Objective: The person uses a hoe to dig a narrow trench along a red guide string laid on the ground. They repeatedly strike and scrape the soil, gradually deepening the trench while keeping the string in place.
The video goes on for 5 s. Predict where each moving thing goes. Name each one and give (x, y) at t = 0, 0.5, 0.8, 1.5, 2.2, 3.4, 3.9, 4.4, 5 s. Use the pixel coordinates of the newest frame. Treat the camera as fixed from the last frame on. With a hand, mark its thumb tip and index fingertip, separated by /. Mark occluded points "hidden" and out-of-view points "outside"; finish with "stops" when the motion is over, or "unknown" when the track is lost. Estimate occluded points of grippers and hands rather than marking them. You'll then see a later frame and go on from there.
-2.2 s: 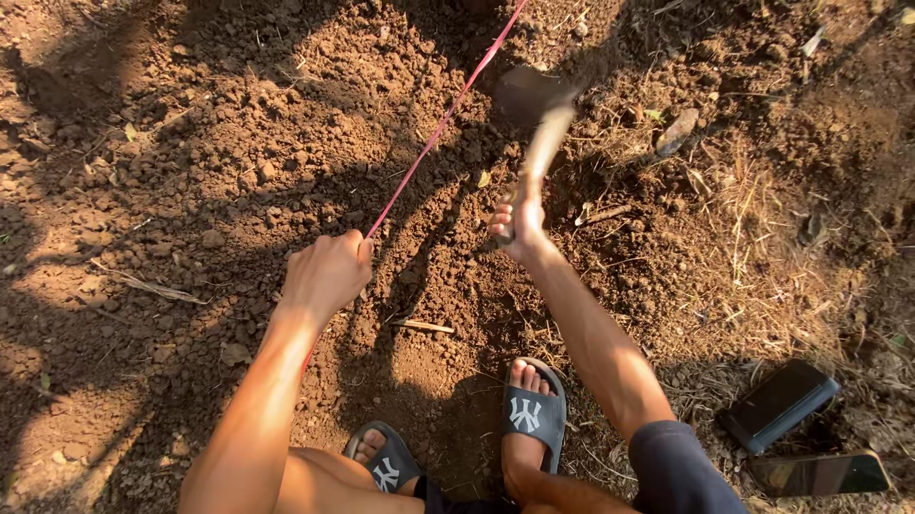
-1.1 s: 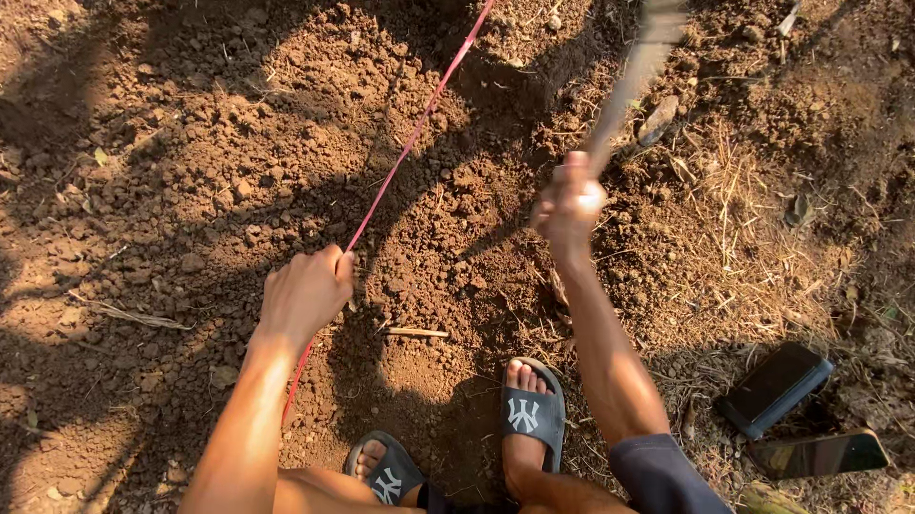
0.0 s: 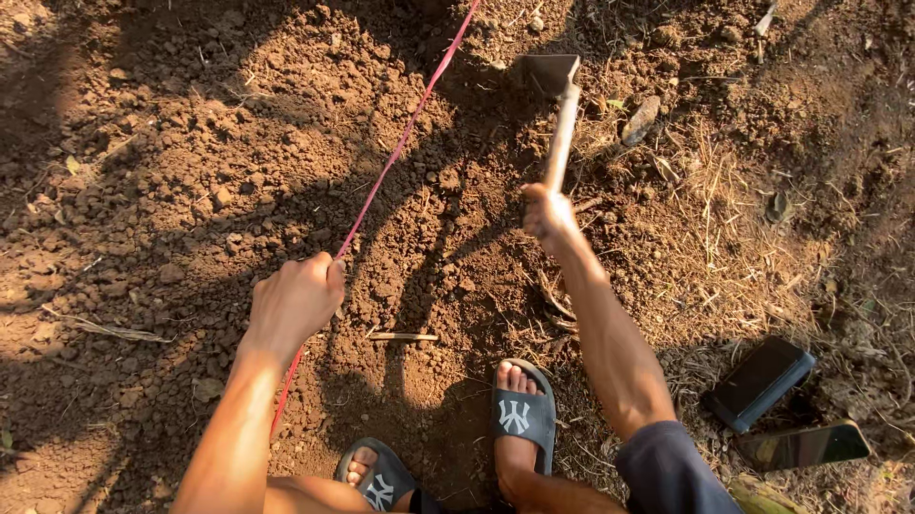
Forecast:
small wooden-handled hoe: (563, 128) (553, 140) (651, 113) (685, 144) (534, 141) (568, 138) (540, 158) (521, 136) (535, 115)
right hand: (523, 192)/(523, 197) (531, 186)/(535, 198) (563, 186)/(567, 197) (547, 181)/(535, 182) (508, 199)/(510, 201) (571, 188)/(548, 217) (543, 184)/(516, 201) (522, 158)/(505, 191) (534, 155)/(515, 182)

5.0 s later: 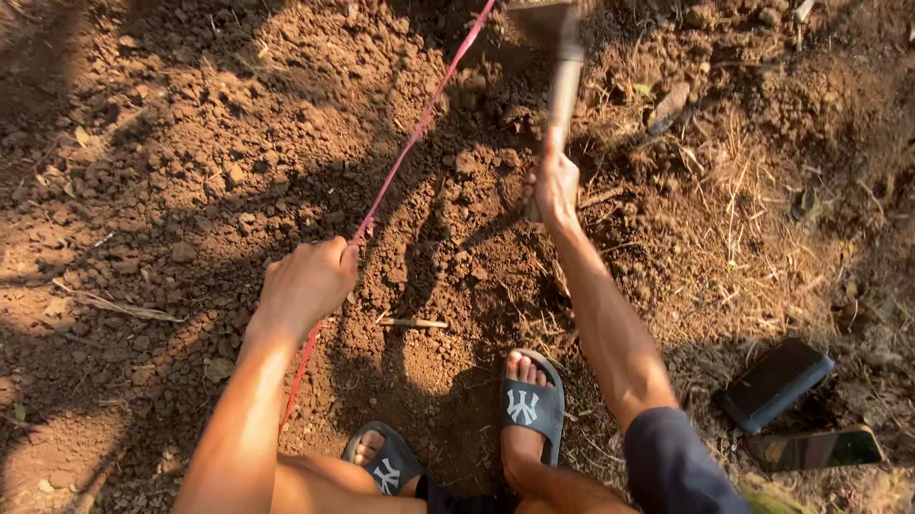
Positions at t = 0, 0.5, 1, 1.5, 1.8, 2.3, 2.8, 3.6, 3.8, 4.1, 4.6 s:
small wooden-handled hoe: (565, 93) (561, 82) (592, 60) (590, 65) (649, 57) (658, 64) (655, 55) (615, 82) (594, 102) (573, 100) (534, 164)
red guide string: (379, 198) (364, 184) (372, 182) stops
left hand: (351, 247)/(343, 267) (336, 234)/(324, 249) (344, 232)/(329, 257) (347, 230)/(340, 256) (350, 230)/(343, 251) (350, 229)/(344, 249) (353, 226)/(345, 244) (352, 225)/(344, 243) (352, 226)/(343, 246) (348, 230)/(339, 252) (352, 231)/(339, 256)
right hand: (561, 136)/(539, 164) (552, 128)/(533, 155) (574, 112)/(558, 136) (576, 115)/(546, 142) (575, 110)/(537, 138) (580, 117)/(551, 125) (568, 116)/(550, 126) (605, 134)/(562, 159) (583, 139)/(538, 157) (587, 142)/(550, 174) (546, 191)/(523, 224)

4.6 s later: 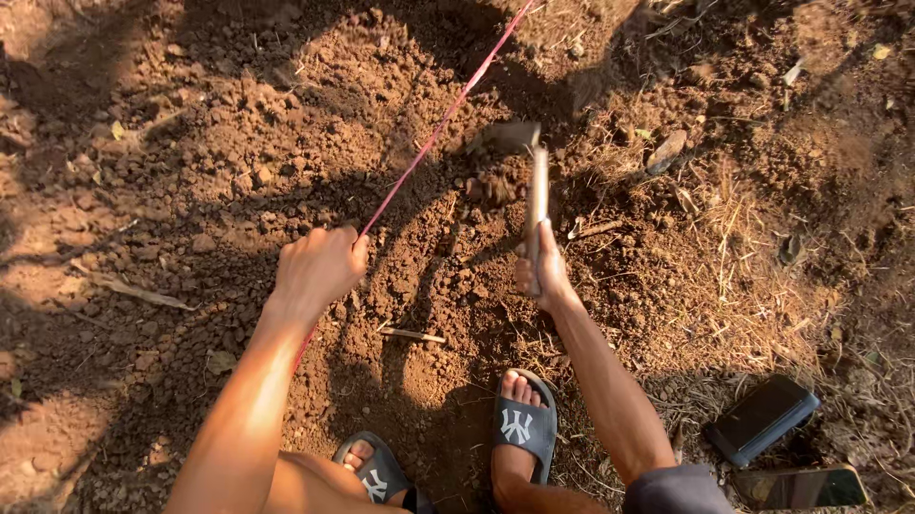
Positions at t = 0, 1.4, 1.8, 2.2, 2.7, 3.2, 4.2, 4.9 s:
small wooden-handled hoe: (539, 193) (580, 252) (594, 257) hidden hidden hidden (568, 231) (557, 260)
red guide string: (392, 194) (385, 214) (386, 215) (385, 175) (200, 479) (394, 177) (426, 190) (468, 201)
left hand: (362, 240)/(347, 263) (363, 247)/(350, 262) (367, 250)/(354, 267) (373, 213)/(376, 210) (363, 185)/(368, 190) (395, 198)/(394, 195) (405, 240)/(397, 250) (450, 235)/(442, 238)
right hand: (549, 219)/(524, 248) (591, 299)/(575, 316) (516, 250)/(517, 230) (448, 181)/(459, 168) (288, 174)/(301, 153) unknown

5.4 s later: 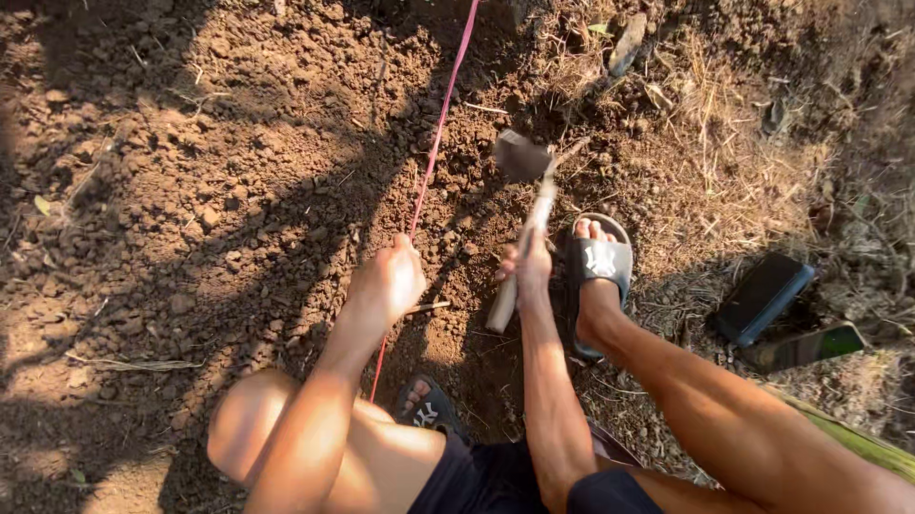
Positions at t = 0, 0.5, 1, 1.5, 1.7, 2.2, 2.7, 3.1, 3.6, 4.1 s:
small wooden-handled hoe: (539, 214) (537, 204) (508, 238) (444, 236) (481, 245) (462, 230) (455, 242) (470, 225) (462, 240) (515, 205)
red guide string: (419, 204) (401, 198) (395, 202) (393, 204) (392, 209) (395, 205) (397, 206) (401, 204) stops
left hand: (407, 248)/(400, 252) (394, 255)/(382, 253) (391, 251)/(380, 254) (390, 251)/(376, 250) (387, 256)/(371, 254) (389, 258)/(376, 256) (393, 257)/(378, 255) (401, 251)/(386, 253) stops
right hand: (547, 225)/(523, 227) (491, 214)/(475, 214) (491, 242)/(452, 243) (444, 250)/(418, 262) (456, 255)/(431, 263) (458, 254)/(438, 260) (454, 262)/(437, 263) (467, 237)/(446, 252) (464, 249)/(446, 270) (493, 218)/(482, 222)

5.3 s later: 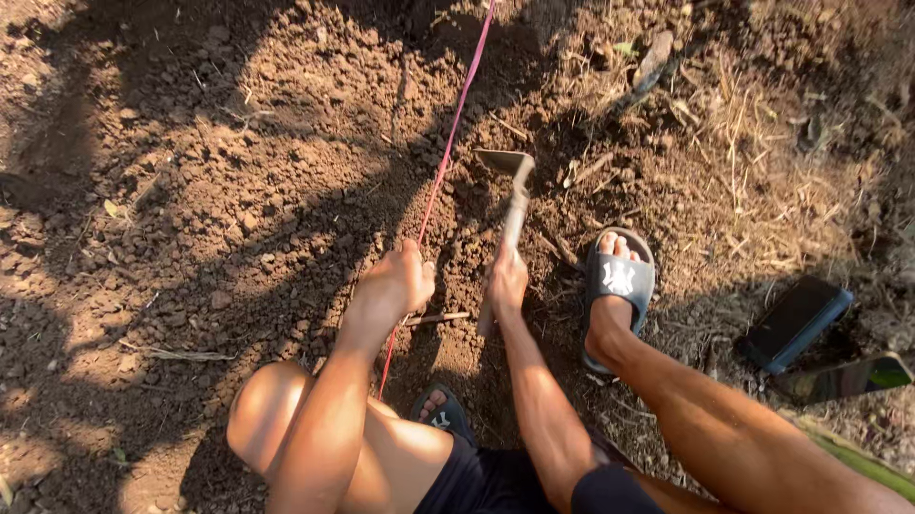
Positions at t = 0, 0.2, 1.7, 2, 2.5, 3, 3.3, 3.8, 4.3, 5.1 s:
small wooden-handled hoe: (513, 223) (499, 226) (523, 198) (507, 201) (458, 206) (482, 139) (475, 149) (454, 157) (488, 176) (472, 147)
red guide string: (429, 211) (432, 212) (439, 206) (448, 198) (453, 199) (453, 196) (454, 198) (455, 198) (447, 200) (442, 202)
left hand: (426, 264)/(411, 256) (430, 267)/(410, 256) (439, 263)/(424, 263) (439, 266)/(431, 259) (449, 263)/(438, 254) (445, 265)/(435, 251) (448, 270)/(438, 255) (447, 266)/(440, 261) (437, 268)/(430, 257) (437, 268)/(428, 263)
right hand: (501, 240)/(489, 243) (499, 231)/(483, 250) (504, 206)/(474, 209) (497, 214)/(468, 233) (454, 207)/(448, 230) (471, 161)/(449, 189) (467, 164)/(449, 194) (447, 156)/(444, 191) (483, 181)/(460, 195) (484, 161)/(450, 191)

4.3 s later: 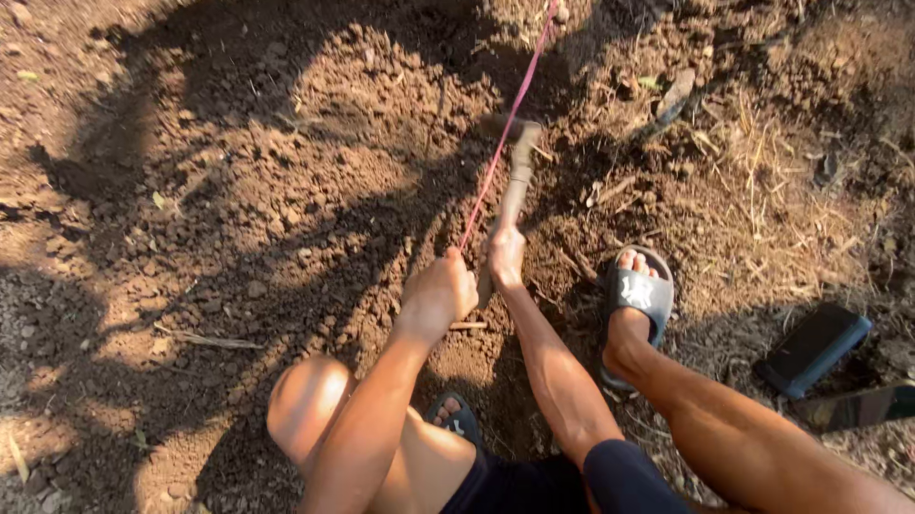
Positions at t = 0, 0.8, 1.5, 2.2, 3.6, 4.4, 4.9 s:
small wooden-handled hoe: (515, 194) (501, 166) (510, 181) (504, 225) (502, 232) (480, 184) (520, 153)
red guide string: (475, 214) (471, 215) (471, 215) (462, 230) (470, 226) (483, 214) (475, 214)
left hand: (461, 278)/(454, 267) (462, 277)/(452, 272) (460, 279)/(449, 266) (458, 285)/(443, 282) (461, 289)/(452, 285) (477, 279)/(464, 273) (463, 278)/(450, 266)
right hand: (510, 198)/(486, 211) (512, 180)/(477, 206) (508, 195)/(490, 214) (489, 251)/(471, 257) (453, 248)/(454, 250) (477, 165)/(452, 187) (518, 144)/(489, 152)

